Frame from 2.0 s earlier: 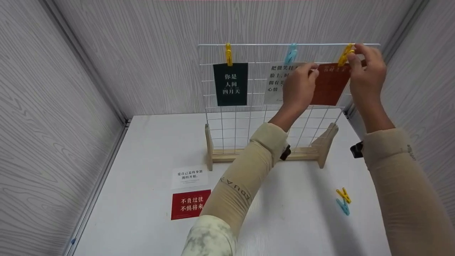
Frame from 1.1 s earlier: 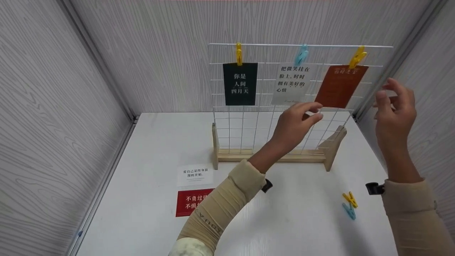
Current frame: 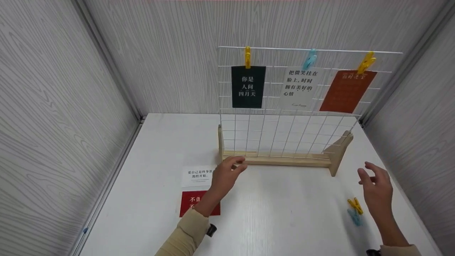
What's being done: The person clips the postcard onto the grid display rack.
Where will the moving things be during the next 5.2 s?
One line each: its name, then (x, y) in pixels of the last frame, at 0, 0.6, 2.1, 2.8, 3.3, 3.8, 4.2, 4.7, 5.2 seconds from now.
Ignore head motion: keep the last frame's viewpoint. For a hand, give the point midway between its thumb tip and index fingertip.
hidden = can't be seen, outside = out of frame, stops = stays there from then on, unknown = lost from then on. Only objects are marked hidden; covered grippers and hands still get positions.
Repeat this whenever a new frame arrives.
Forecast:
yellow clothespin: (355, 206) (355, 206) hidden hidden hidden (350, 194) (351, 188) (345, 186) (343, 186)
left hand: (244, 158) (207, 163) (187, 164) (185, 163) (183, 163) (183, 164) (182, 165) stops
right hand: (359, 162) (353, 180) (346, 190) (349, 194) (347, 184) (345, 179) (346, 178) (343, 177) (340, 177)

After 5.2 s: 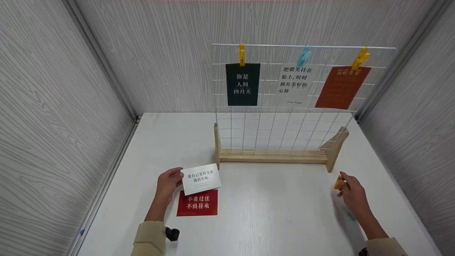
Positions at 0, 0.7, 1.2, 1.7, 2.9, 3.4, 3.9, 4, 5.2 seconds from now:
small white postcard with two lines of text: (201, 179) (207, 179) (224, 178) (238, 172) (250, 155) (252, 146) (253, 140) (253, 138) (251, 134)
yellow clothespin: (339, 182) (330, 182) (317, 174) (302, 167) (275, 147) (270, 138) (265, 132) (264, 131) (259, 124)
left hand: (179, 167) (186, 169) (204, 164) (218, 159) (230, 143) (232, 134) (233, 128) (233, 127) (231, 123)
right hand: (336, 173) (329, 173) (315, 167) (300, 159) (272, 141) (267, 132) (264, 125) (263, 124) (257, 117)

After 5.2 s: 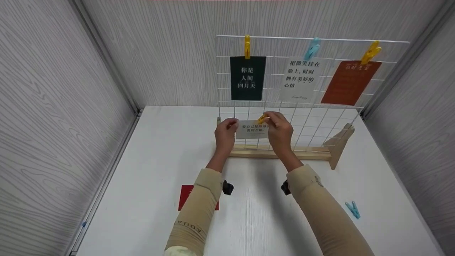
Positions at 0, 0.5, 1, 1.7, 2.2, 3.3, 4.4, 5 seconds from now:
left hand: (235, 118) (235, 120) (235, 123) (235, 122) (234, 122) (234, 122) (233, 126) (224, 140)
right hand: (261, 112) (259, 113) (259, 116) (257, 116) (256, 116) (254, 114) (263, 120) (277, 133)

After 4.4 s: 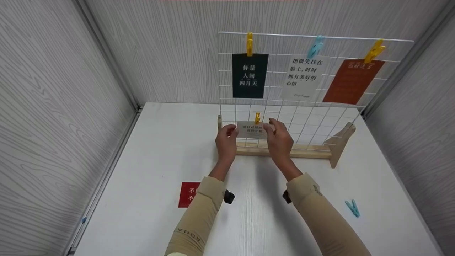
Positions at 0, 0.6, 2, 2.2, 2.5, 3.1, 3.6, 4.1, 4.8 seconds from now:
red postcard with large white characters: (199, 195) (199, 195) (199, 195) (199, 195) (199, 195) (199, 195) (200, 195) (201, 197) (209, 192)
light blue clothespin: (353, 208) (353, 208) (353, 208) (353, 208) (353, 208) (353, 205) (353, 204) (352, 203) (341, 191)
left hand: (234, 124) (225, 138) (193, 171) (190, 173) (189, 175) (184, 179) (185, 182) (183, 180) (187, 176)
right hand: (264, 119) (279, 131) (342, 172) (346, 179) (347, 189) (344, 201) (343, 201) (343, 199) (333, 187)

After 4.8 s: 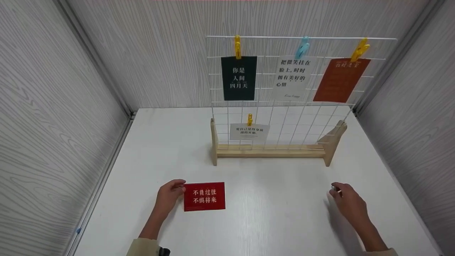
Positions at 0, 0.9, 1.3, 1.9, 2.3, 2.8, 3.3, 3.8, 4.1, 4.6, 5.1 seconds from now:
red postcard with large white characters: (205, 196) (218, 190) (228, 189) (249, 180) (257, 176) (269, 171) (283, 162) (289, 156) (292, 152) (297, 147) (302, 140)
light blue clothespin: (335, 189) (319, 190) (319, 186) (316, 177) (316, 175) (315, 169) (317, 159) (317, 145) (315, 139) (313, 134) (313, 126)
left hand: (182, 181) (196, 178) (206, 176) (228, 167) (237, 163) (249, 158) (262, 150) (269, 143) (273, 140) (278, 134) (284, 127)
right hand: (328, 185) (314, 179) (314, 174) (312, 169) (312, 167) (312, 162) (315, 152) (318, 139) (316, 132) (313, 126) (312, 119)

